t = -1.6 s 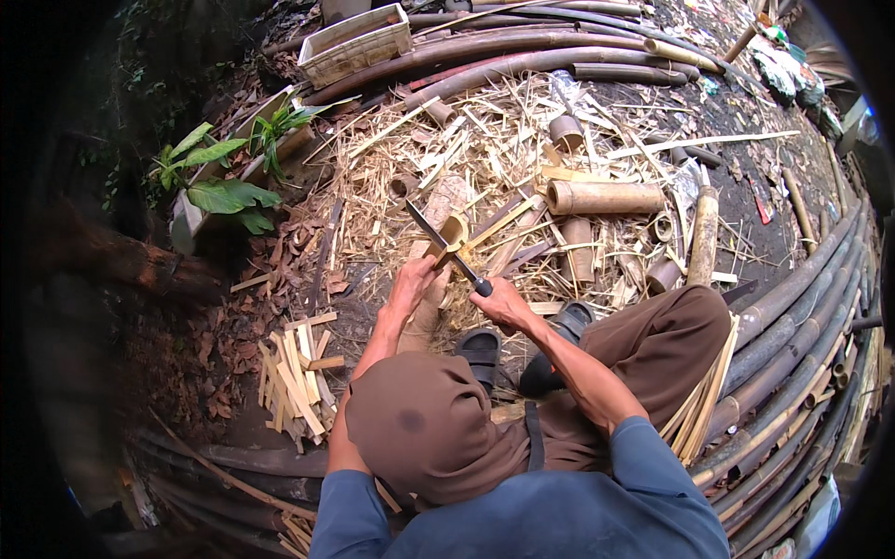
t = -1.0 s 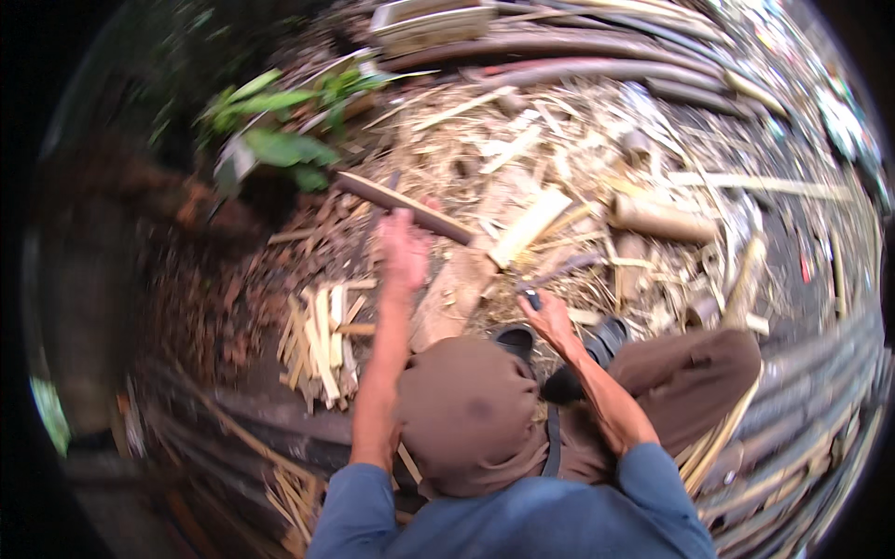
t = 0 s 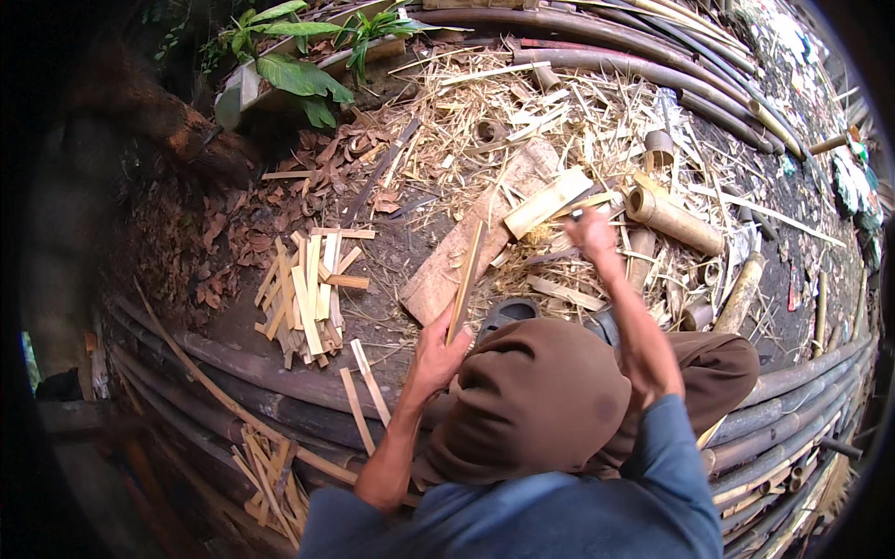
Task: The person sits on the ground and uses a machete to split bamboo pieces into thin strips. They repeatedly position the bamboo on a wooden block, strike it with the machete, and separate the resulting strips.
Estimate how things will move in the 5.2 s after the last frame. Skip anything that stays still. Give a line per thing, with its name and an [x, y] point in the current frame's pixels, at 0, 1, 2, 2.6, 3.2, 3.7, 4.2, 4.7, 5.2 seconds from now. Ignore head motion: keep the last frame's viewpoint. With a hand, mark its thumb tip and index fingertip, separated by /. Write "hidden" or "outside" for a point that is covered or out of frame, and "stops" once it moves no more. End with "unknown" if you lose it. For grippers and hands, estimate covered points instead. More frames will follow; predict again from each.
machete with black handle: [557, 212] [472, 227] [507, 194] [511, 195] [429, 266] [503, 183] [545, 181] [469, 187] [421, 261]
bamboo slat with dark brown skin: [466, 282] [434, 286] [451, 267] [445, 242] [451, 256] [444, 277] [448, 280] [426, 266] [444, 237]
left hand: [465, 320]/[461, 290] [465, 285]/[469, 269] [446, 281]/[457, 289] [462, 261]/[458, 243] [459, 276]/[459, 273] [455, 306]/[456, 300] [456, 313]/[455, 292] [476, 283]/[467, 253] [458, 271]/[453, 268]
right hand: [565, 219]/[574, 215] [490, 268]/[499, 264] [540, 238]/[547, 231] [546, 245]/[547, 236] [490, 291]/[495, 279] [540, 231]/[545, 224] [553, 212]/[556, 209] [490, 243]/[496, 234] [487, 278]/[495, 266]

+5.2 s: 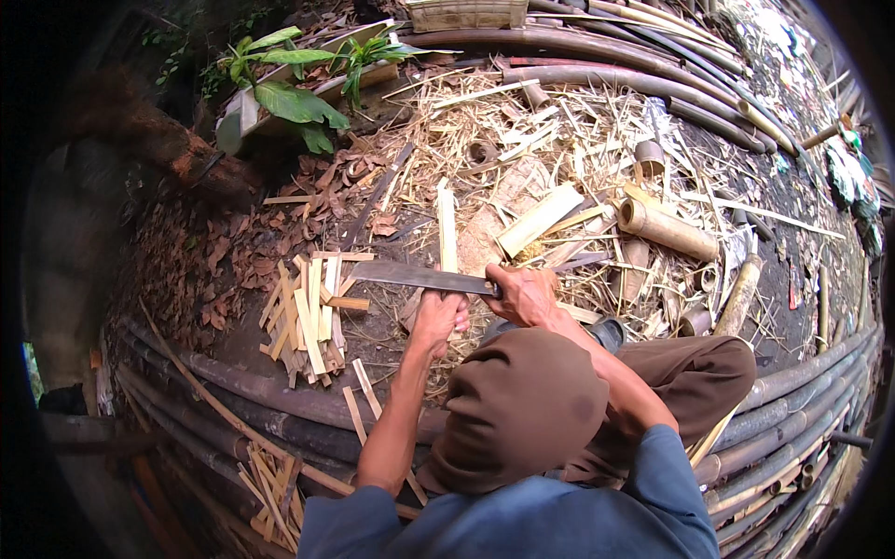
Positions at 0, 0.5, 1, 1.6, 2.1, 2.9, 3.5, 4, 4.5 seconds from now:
machete with black handle: [427, 278] [506, 207] [535, 236] [523, 252] [503, 249] [496, 244] [495, 226] [483, 218] [469, 268]
bamboo slat with dark brown skin: [449, 254] [440, 295] [461, 293] [426, 232] [473, 252] [488, 261] [495, 254] [480, 253] [473, 274]
left hand: [462, 287]/[458, 285] [453, 330]/[442, 299] [458, 354]/[452, 321] [441, 236]/[423, 217] [491, 257]/[485, 249] [504, 264]/[495, 251] [506, 261]/[499, 251] [455, 260]/[431, 233] [484, 173]/[479, 152]
right hand: [491, 294]/[498, 282] [544, 246]/[546, 234] [558, 252]/[561, 240] [526, 297]/[533, 275] [517, 276]/[505, 261] [512, 266]/[493, 277] [514, 273]/[510, 251] [506, 279]/[504, 252] [480, 290]/[495, 264]

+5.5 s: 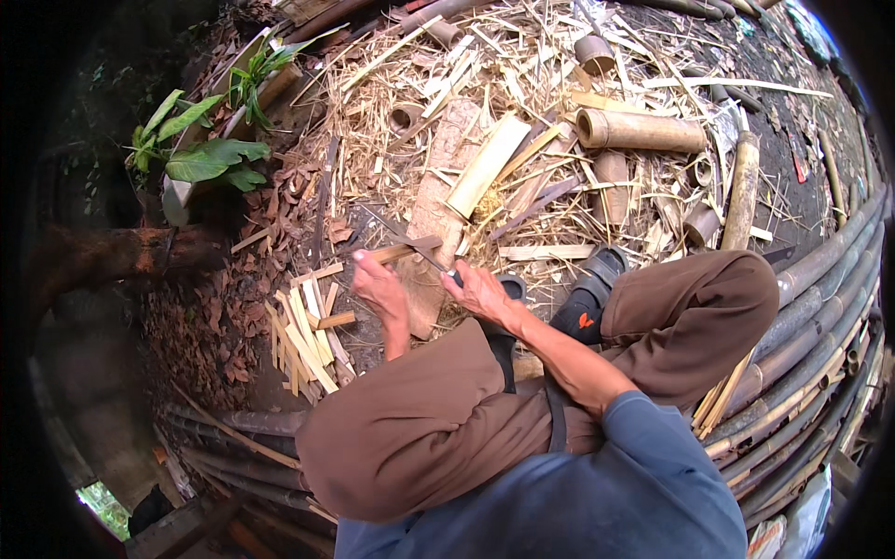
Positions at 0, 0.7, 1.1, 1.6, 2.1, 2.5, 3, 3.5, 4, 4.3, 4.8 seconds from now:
machete with black handle: [417, 249] [461, 258] [454, 254] [460, 238] [444, 221] [441, 221] [438, 219] [417, 205] [396, 201] [425, 200] [400, 201]
bamboo slat with dark brown skin: [396, 252] [392, 250] [390, 258] [391, 243] [439, 232] [449, 233] [446, 235] [443, 232] [432, 242] [427, 228] [414, 217]
left hand: [357, 250]/[378, 259] [350, 251]/[376, 262] [342, 261]/[368, 268] [380, 237]/[375, 225] [454, 233]/[446, 229] [461, 240]/[450, 222] [462, 239]/[448, 221] [448, 238]/[439, 231] [443, 266]/[412, 243] [413, 294]/[397, 279] [423, 226]/[393, 204]
right hand: [443, 277]/[462, 279] [475, 282]/[489, 290] [472, 278]/[488, 287] [481, 273]/[498, 291] [469, 247]/[457, 255] [469, 246]/[469, 273] [466, 248]/[456, 255] [452, 255]/[446, 230] [443, 252]/[437, 229] [456, 239]/[459, 216] [435, 240]/[445, 214]

